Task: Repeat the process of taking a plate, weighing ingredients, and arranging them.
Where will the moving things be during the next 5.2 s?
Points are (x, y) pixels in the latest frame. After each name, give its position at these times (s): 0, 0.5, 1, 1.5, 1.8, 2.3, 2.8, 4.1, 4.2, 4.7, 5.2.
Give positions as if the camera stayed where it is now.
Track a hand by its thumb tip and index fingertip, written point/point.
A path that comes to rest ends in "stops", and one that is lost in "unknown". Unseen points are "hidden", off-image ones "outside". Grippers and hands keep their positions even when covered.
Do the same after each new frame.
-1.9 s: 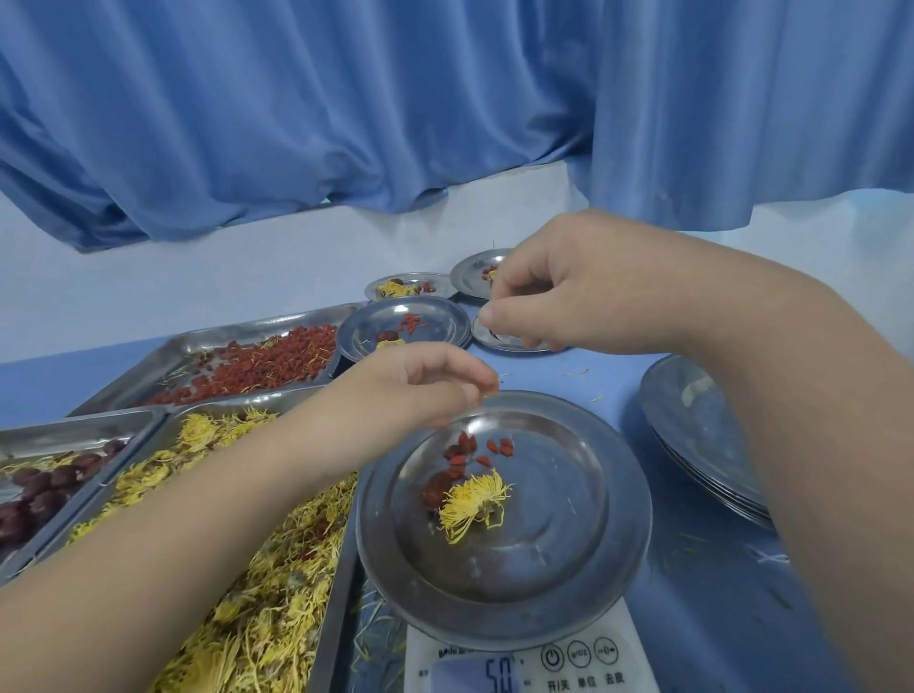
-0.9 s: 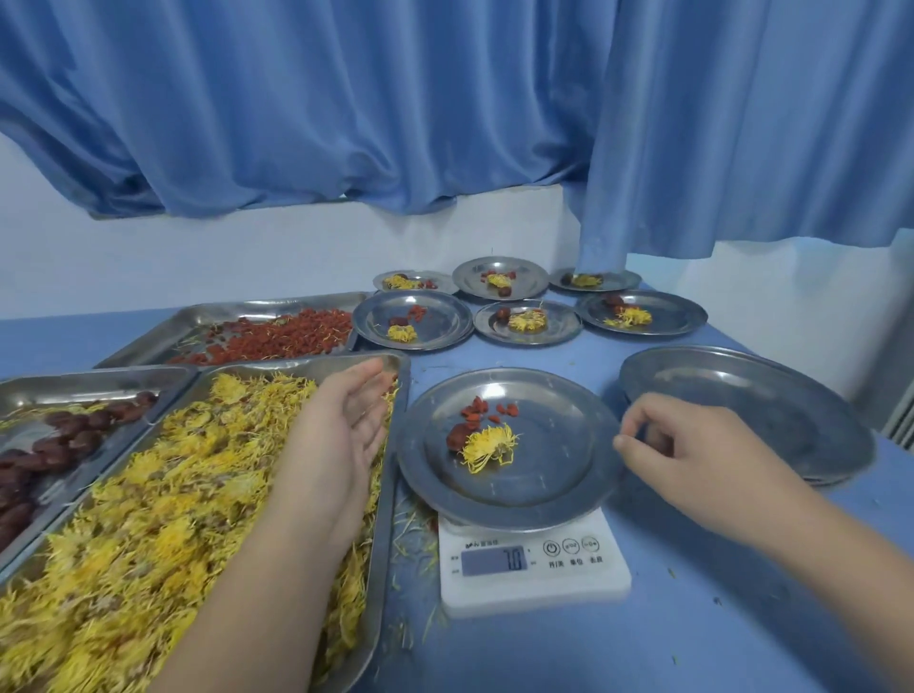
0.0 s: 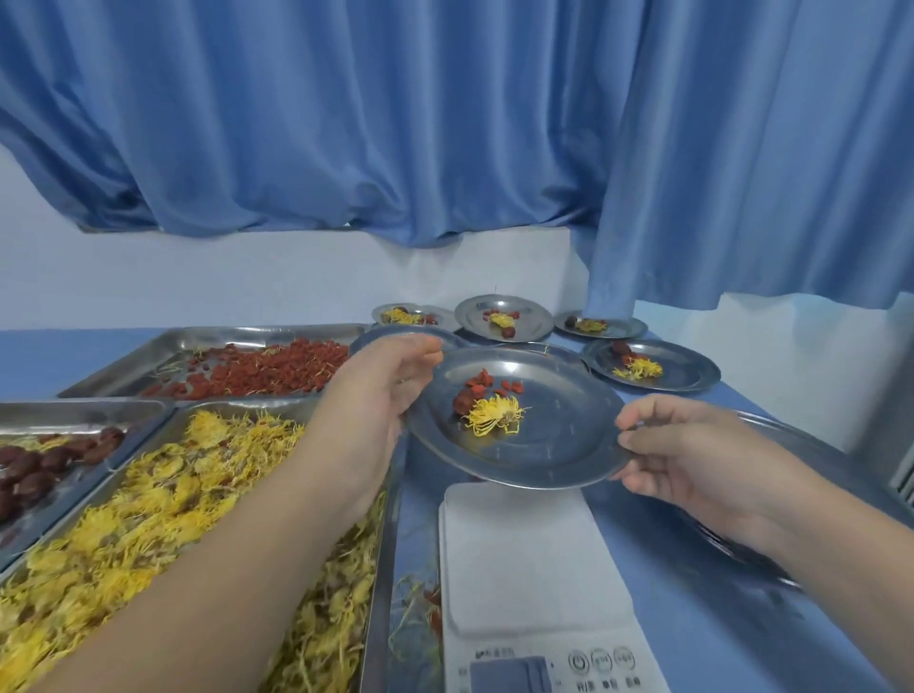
round steel plate: (520, 417) (523, 298) (526, 340) (527, 350) (524, 352) (526, 362) stops
round steel plate: (807, 464) (807, 464) (807, 464) (807, 464) (807, 464) (807, 464) (807, 464) (621, 471) (570, 498) (531, 529) (527, 532)
left hand: (422, 346)/(447, 343) (392, 292)/(420, 306) (408, 310)/(431, 322) (417, 315)/(434, 325) (420, 331)/(434, 334) (428, 352)/(437, 350) (477, 396)/(487, 390) (368, 452)/(375, 442) (344, 445)/(341, 437) (369, 449)/(376, 436) (381, 452)/(391, 441)
right hand: (617, 440)/(618, 427) (584, 316)/(584, 304) (571, 350)/(570, 339) (563, 367)/(563, 356) (551, 365)/(557, 365) (552, 357)/(555, 364) (664, 401)/(658, 404) (692, 543)/(631, 521) (647, 576)/(587, 556) (596, 608)/(543, 583) (586, 648)/(595, 606)

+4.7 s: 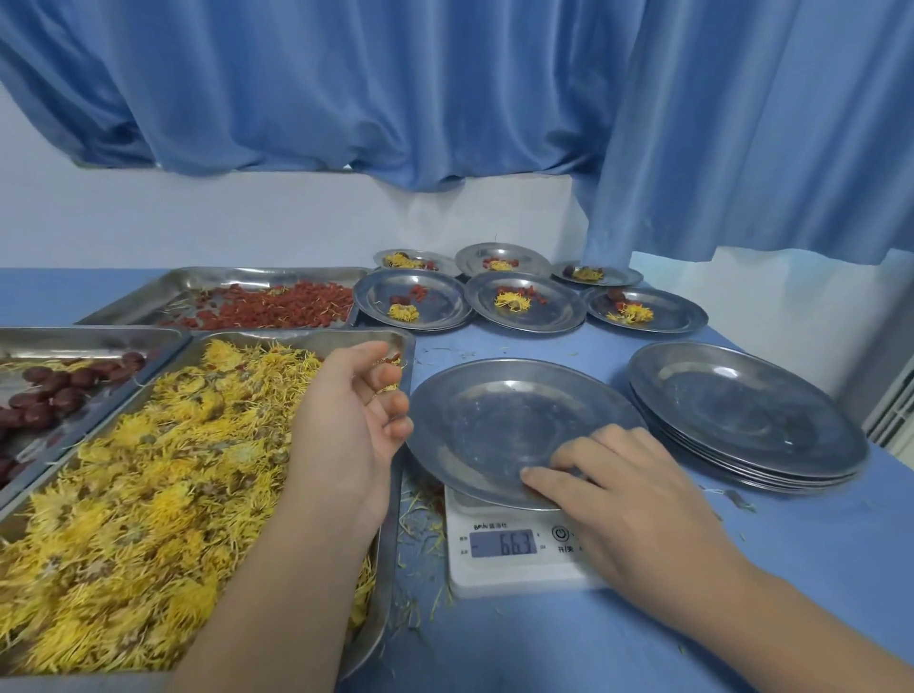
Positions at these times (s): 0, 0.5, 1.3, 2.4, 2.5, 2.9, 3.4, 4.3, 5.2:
clump of yellow dried chrysanthemums: hidden hidden hidden hidden hidden hidden hidden (343, 371) (356, 345)
left hand: (383, 354)/(390, 343) (395, 357)/(403, 348) (397, 364)/(408, 353) (400, 353)/(405, 349) (398, 350)/(402, 344) (264, 307)/(281, 304) (240, 306)/(263, 306) (334, 381)/(367, 358) (350, 326)/(324, 346)
right hand: (578, 491)/(534, 471) (568, 514)/(578, 489) (628, 601)/(581, 522) (597, 532)/(642, 551) (593, 533)/(644, 552) (574, 523)/(634, 557) (515, 465)/(574, 511) (513, 486)/(569, 526) (532, 475)/(585, 522)

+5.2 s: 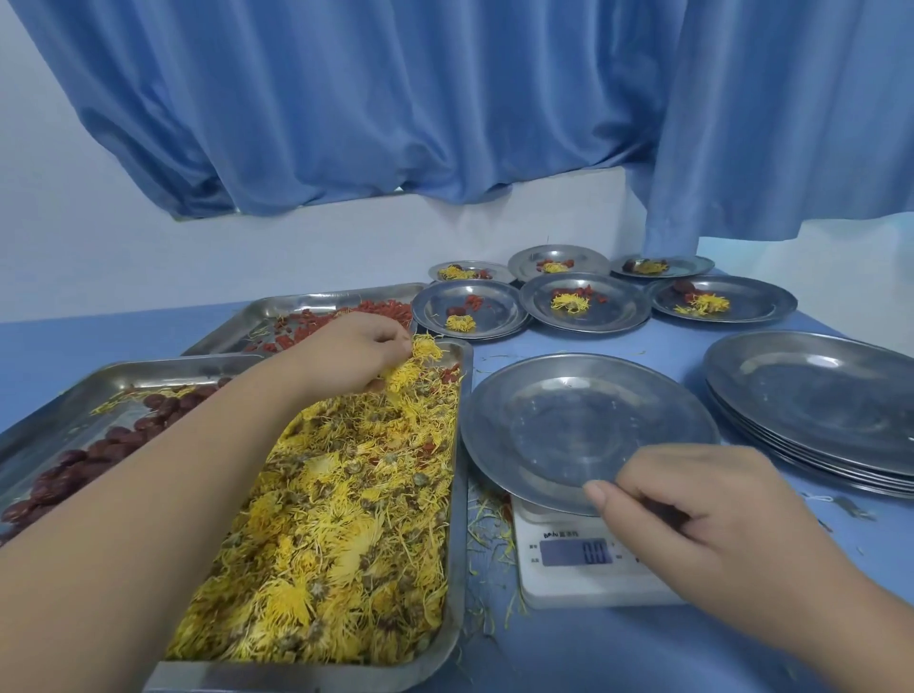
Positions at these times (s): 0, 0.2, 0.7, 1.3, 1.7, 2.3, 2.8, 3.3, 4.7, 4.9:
clump of yellow dried chrysanthemums: (416, 359) (447, 361) (449, 374) (395, 379) (445, 355) (584, 443) stops
dried red date: hidden hidden hidden hidden hidden hidden hidden (181, 439) (554, 435) (551, 435)
left hand: (409, 341)/(386, 361) (438, 340)/(426, 369) (439, 353)/(438, 378) (389, 354)/(401, 379) (429, 342)/(433, 372) (589, 377)/(570, 413) (323, 382)/(335, 385) (154, 447)/(185, 451) (555, 418)/(573, 401) (480, 378)/(497, 370)
right hand: (598, 480)/(662, 529) (608, 473)/(670, 522) (604, 476)/(671, 525) (399, 447)/(401, 439) (414, 524)/(401, 502) (627, 399)/(624, 418) (455, 480)/(457, 499) (441, 500)/(446, 522) (613, 403)/(611, 422) (563, 389)/(565, 412)

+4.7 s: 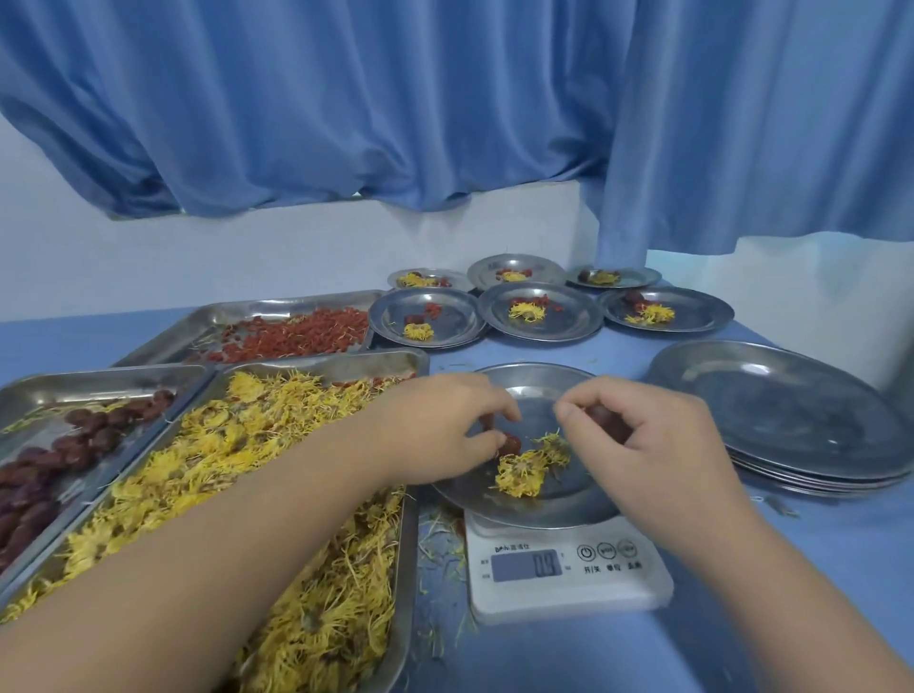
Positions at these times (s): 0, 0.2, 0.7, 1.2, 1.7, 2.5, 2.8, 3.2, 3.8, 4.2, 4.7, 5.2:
pinch of red goji berries: hidden hidden hidden hidden hidden (324, 339) (321, 336) (346, 317) (516, 395) (514, 415) stops
left hand: (508, 428)/(526, 411) (434, 389)/(451, 381) (305, 315)/(309, 317) (342, 347)/(330, 362) (325, 368)/(310, 365) (324, 333)/(325, 333) (317, 333)/(321, 331) (349, 317)/(350, 308) (515, 390)/(532, 382) (530, 366)/(543, 371) (447, 356)/(470, 349) (387, 370)/(418, 363)
right hand: (562, 414)/(559, 433) (512, 401)/(515, 424) (469, 336)/(486, 357) (493, 325)/(505, 346) (490, 333)/(502, 355) (496, 328)/(512, 355) (501, 326)/(515, 350) (517, 305)/(530, 329) (553, 275)/(564, 299) (584, 255)/(593, 280) (592, 316)/(596, 332) (635, 440)/(643, 426)

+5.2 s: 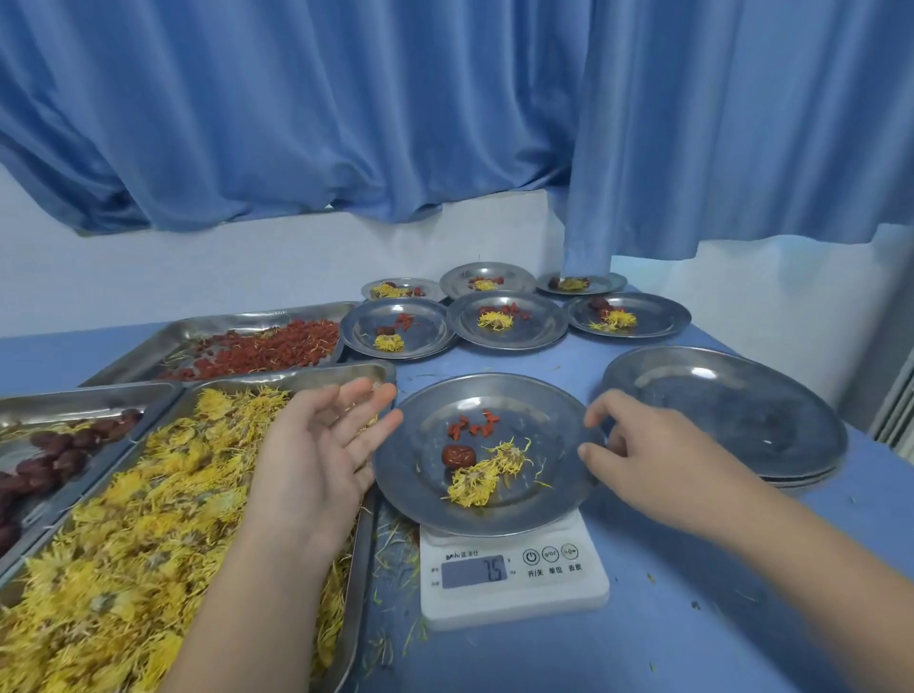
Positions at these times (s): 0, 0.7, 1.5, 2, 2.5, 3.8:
round steel plate: (486, 453) (530, 379) (614, 273) (620, 304) (620, 304) (620, 314)
clump of yellow dried chrysanthemums: (486, 474) (529, 398) (610, 288) (616, 317) (617, 319) (616, 326)
dried red date: (458, 456) (501, 382) (595, 272) (601, 303) (600, 307) (599, 315)
pinch of red goji berries: (473, 426) (507, 360) (611, 269) (618, 300) (614, 297) (612, 309)
left hand: (340, 389)/(372, 380) (404, 323)/(421, 310) (520, 282)/(538, 272) (512, 292)/(528, 283) (513, 287)/(529, 278) (397, 416)/(410, 408)
right hand: (580, 447)/(587, 434) (634, 388)/(634, 375) (676, 290)/(672, 282) (674, 320)/(673, 306) (663, 298)/(675, 289) (684, 464)/(664, 456)

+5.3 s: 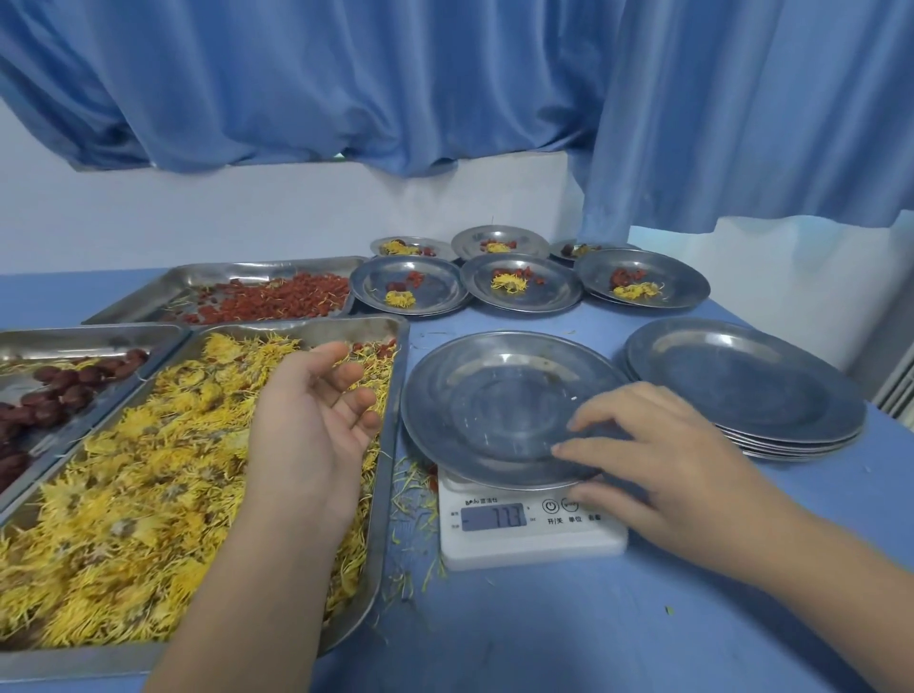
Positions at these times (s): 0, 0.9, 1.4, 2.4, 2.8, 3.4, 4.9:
yellow dried chrysanthemum: hidden hidden hidden hidden hidden (241, 401) (220, 431)
left hand: (340, 351)/(347, 345) (355, 355)/(366, 346) (365, 354)/(374, 348) (229, 329)/(249, 322) (255, 379)/(271, 381) (266, 418)/(270, 388) (242, 441)/(251, 450)
right hand: (572, 487)/(560, 451) (614, 538)/(592, 507) (588, 519)/(614, 523) (548, 407)/(614, 445) (524, 439)/(592, 476) (515, 456)/(585, 489) (508, 467)/(582, 495)

